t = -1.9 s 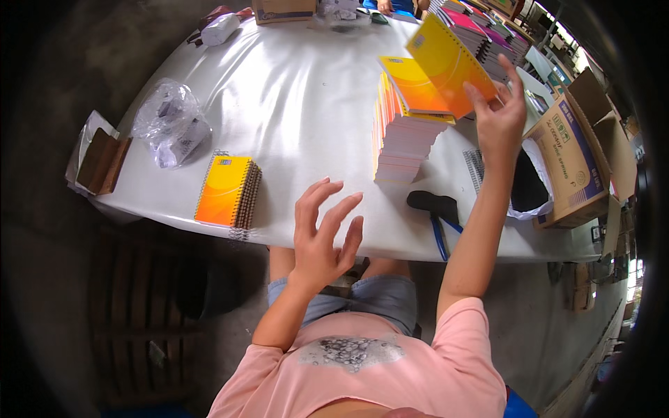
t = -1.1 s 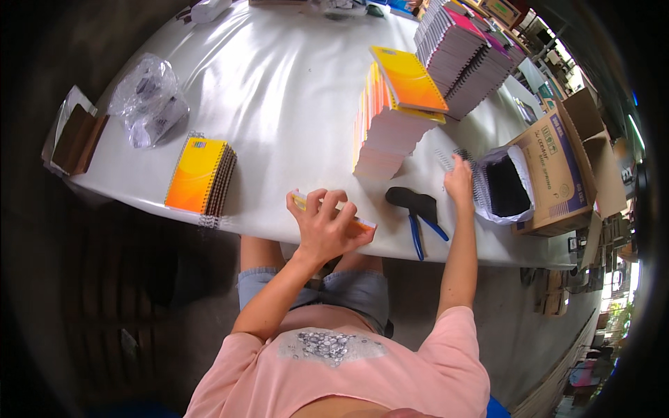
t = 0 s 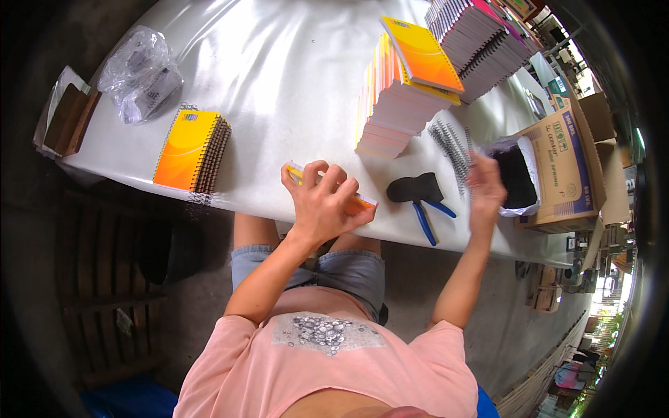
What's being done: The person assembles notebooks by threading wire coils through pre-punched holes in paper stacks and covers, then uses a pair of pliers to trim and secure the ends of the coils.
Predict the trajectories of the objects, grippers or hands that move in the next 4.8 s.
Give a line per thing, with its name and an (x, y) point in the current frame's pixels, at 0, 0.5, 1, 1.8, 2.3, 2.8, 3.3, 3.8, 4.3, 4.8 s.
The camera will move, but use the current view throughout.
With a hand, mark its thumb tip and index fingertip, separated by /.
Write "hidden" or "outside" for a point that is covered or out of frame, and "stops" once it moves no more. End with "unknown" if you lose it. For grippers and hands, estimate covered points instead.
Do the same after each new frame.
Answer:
yellow-orange notebook: (330, 190) (325, 189) (325, 191) (318, 190) (316, 196) (329, 198) (326, 192) (332, 199) stops
black rubber pad: (415, 189) (415, 189) (415, 189) (406, 187) (383, 200) (410, 208) (361, 209) (365, 201) (342, 176) (443, 175)
black wire coil: (470, 157) (393, 202) (391, 207) (380, 224) (365, 225) (369, 226) (371, 231) (366, 225) (347, 205) (346, 193)
left hand: (369, 203)/(348, 195) (368, 203)/(343, 192) (367, 207)/(343, 193) (354, 216)/(332, 194) (356, 223)/(326, 200) (355, 207)/(328, 182) (354, 209)/(327, 178) (352, 207)/(319, 170) (350, 205)/(313, 156) (339, 188)/(311, 161)
right hand: (467, 171)/(470, 154) (383, 203)/(381, 191) (382, 207)/(377, 195) (426, 199)/(413, 180) (377, 204)/(370, 193) (397, 200)/(391, 193) (372, 194)/(358, 185) (392, 178)/(382, 177) (357, 174)/(347, 163) (449, 187)/(449, 165)

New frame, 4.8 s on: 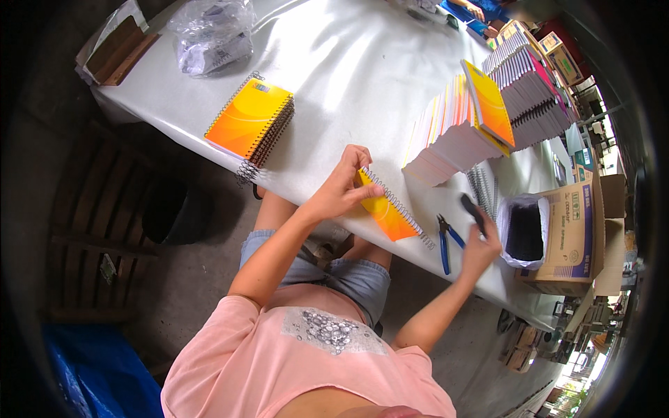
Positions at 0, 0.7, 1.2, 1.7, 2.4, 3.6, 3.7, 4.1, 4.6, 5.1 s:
yellow-orange notebook: (386, 208) (379, 177) (369, 166) (335, 155) (256, 117) (248, 115) stops
yellow-orange notebook: (488, 102) (488, 102) (488, 102) (488, 102) (488, 102) (500, 106) (516, 108) (370, 194) stops
blue-handled pliers: (447, 238) (427, 232) (374, 228) (412, 221) (424, 225) stops
black rubber pad: (474, 214) (490, 247) stops
black wire coil: (398, 206) (393, 171) (380, 166) (340, 129) (237, 99) (231, 100) stops
left hand: (382, 200)/(364, 168) (365, 189)/(357, 182) (356, 193)/(343, 187) (292, 159)/(278, 143) (219, 137)/(215, 122) (254, 167)/(232, 148) (313, 183)/(291, 155) (399, 220)/(397, 196) (398, 221)/(382, 203) (400, 217)/(384, 201)
right hand: (473, 227)/(478, 207) (413, 240)/(424, 218) (365, 237)/(368, 208) (404, 226)/(412, 205) (279, 91)/(283, 80) (516, 122)/(516, 132) (536, 131)/(537, 135) (398, 221)/(400, 205) (487, 192)/(491, 186) (482, 202)/(486, 173)

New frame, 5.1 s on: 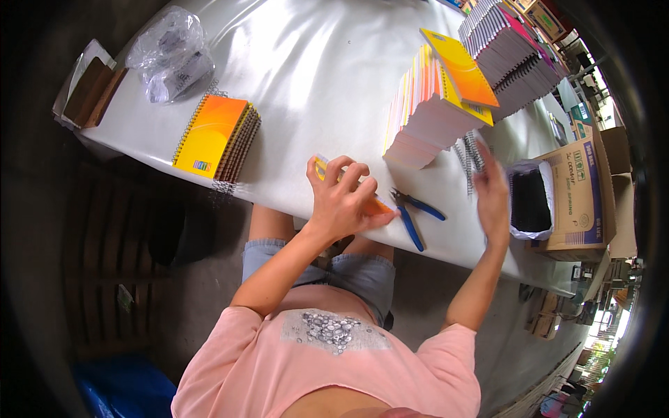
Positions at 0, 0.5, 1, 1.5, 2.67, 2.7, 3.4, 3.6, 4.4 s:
black rubber pad: (493, 224) (493, 224) (493, 224) (493, 224) (434, 229) (431, 232) (395, 223) (418, 211) (371, 171)
black wire coil: (476, 157) (406, 216) (407, 217) (404, 221) (399, 234) (397, 234) (381, 215) (385, 215) (376, 202)
left hand: (389, 207)/(368, 193) (385, 208)/(371, 192) (390, 211)/(367, 188) (382, 216)/(360, 188) (383, 221)/(358, 192) (384, 220)/(359, 192) (378, 217)/(352, 185) (373, 217)/(350, 176) (372, 209)/(342, 149)
right hand: (477, 178)/(477, 146) (404, 216)/(400, 210) (399, 222)/(397, 207) (414, 217)/(401, 208) (411, 220)/(406, 213) (414, 223)/(410, 216) (406, 211)/(398, 196) (399, 202)/(391, 188) (381, 182)/(371, 165)

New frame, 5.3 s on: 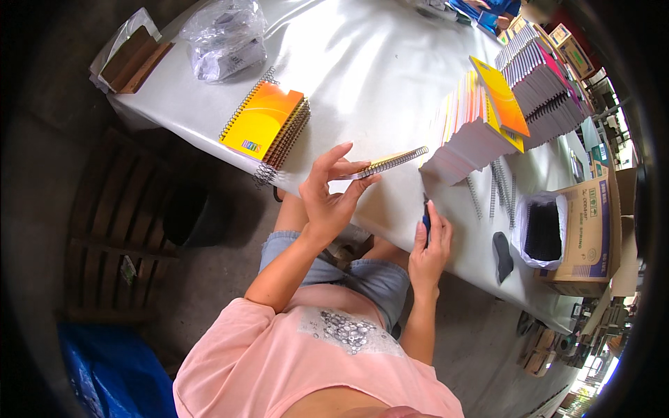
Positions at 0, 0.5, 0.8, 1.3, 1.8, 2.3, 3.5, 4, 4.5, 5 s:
yellow-orange notebook: (385, 165) (371, 154) (368, 155) (326, 134) (270, 93) (269, 124) (261, 118) stops
yellow-orange notebook: (500, 96) (500, 96) (500, 96) (500, 96) (500, 96) (500, 96) (368, 197) (371, 190) (374, 193) (376, 192)
blue-handled pliers: (426, 216) (377, 215) (404, 206) (438, 219) stops
black wire coil: (393, 162) (391, 154) (374, 146) (314, 96) (273, 98) (248, 101) (243, 104) stops
black wire coil: hidden hidden hidden hidden hidden hidden (483, 196) (470, 178) (446, 217) (429, 225)
left hand: (373, 179)/(345, 138) (363, 182)/(346, 158) (352, 170)/(316, 145) (258, 154)/(249, 131) (209, 140)/(215, 121) (225, 131)/(238, 118) (406, 226)/(395, 200) (410, 211)/(393, 195) stops
right hand: (415, 224)/(430, 203) (374, 230)/(380, 199) (398, 216)/(407, 191) (368, 122)/(381, 94) (228, 119)/(191, 106) (294, 78)/(284, 81) (399, 223)/(400, 207) (469, 170)/(473, 149) (435, 217)/(436, 204) (418, 232)/(416, 216)

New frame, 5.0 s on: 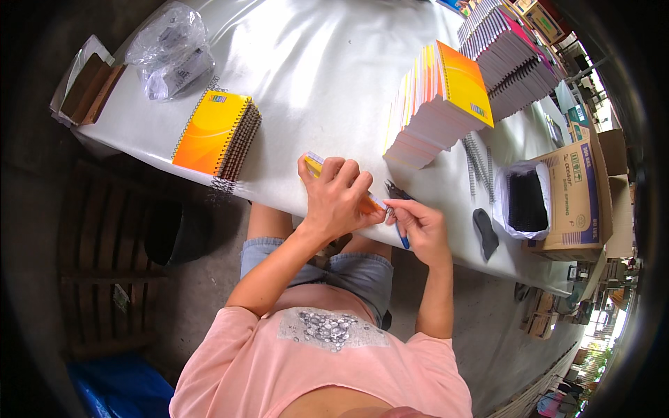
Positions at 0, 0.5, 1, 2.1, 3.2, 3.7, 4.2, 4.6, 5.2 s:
yellow-orange notebook: (343, 186) (346, 187) (343, 194) (350, 196) (355, 195) (339, 161) (318, 155) (317, 152) (314, 167)
blue-handled pliers: (400, 205) (400, 205) (400, 205) (400, 205) (400, 205) (400, 205) (351, 214) (321, 223) (403, 211)
black rubber pad: (485, 233) (485, 233) (484, 225) (414, 200) (366, 169) (462, 204) (471, 218) stops
black wire coil: (398, 217) (399, 223) (396, 240) (379, 221) (363, 195) (340, 154) (328, 155) (328, 149) (307, 142)
left hand: (377, 205)/(361, 189) (377, 215)/(361, 191) (369, 225)/(346, 196) (367, 213)/(341, 180) (364, 204)/(328, 152) (325, 171)/(300, 141) (318, 178)/(283, 146) (316, 180)/(274, 150) (245, 178)/(210, 152)
right hand: (389, 223)/(386, 207) (398, 213)/(391, 209) (486, 245)/(491, 219) (399, 198)/(385, 185) (388, 177)/(372, 163) (452, 218)/(465, 188) (345, 227)/(350, 201) (333, 228)/(329, 207) (355, 183)/(367, 154)

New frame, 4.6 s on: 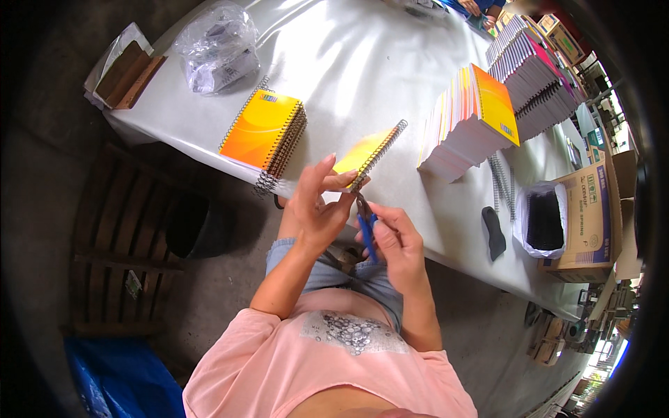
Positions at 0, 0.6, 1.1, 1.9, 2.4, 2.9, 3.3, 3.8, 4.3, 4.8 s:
yellow-orange notebook: (364, 157) (361, 171) (261, 128) stops
yellow-orange notebook: (495, 103) (495, 103) (495, 103) (511, 107) (386, 176) (364, 190) (364, 185) (365, 183) (365, 184) (367, 194)
blue-handled pliers: (366, 222) (436, 216) stops
black wire coil: (377, 155) (360, 146) (240, 112) stops
black wire coil: hidden hidden hidden hidden hidden hidden (502, 179) (436, 210) (420, 213) (414, 229)
left hand: (358, 184)/(326, 151) (298, 173)/(264, 146) (221, 152)/(212, 142) (289, 172)/(263, 151) (368, 170)/(379, 160) (400, 202)/(374, 188) (400, 201)/(378, 190) (398, 201)/(379, 187) (399, 202)/(384, 185) (397, 220)/(381, 187)
right hand: (372, 229)/(369, 210) (393, 190)/(405, 164) (285, 108)/(288, 89) (516, 120)/(518, 130) (486, 182)/(495, 170) (515, 167)/(516, 162) (514, 180)/(512, 164) (423, 210)/(424, 199) (416, 207)/(407, 198) (411, 229)/(402, 212)

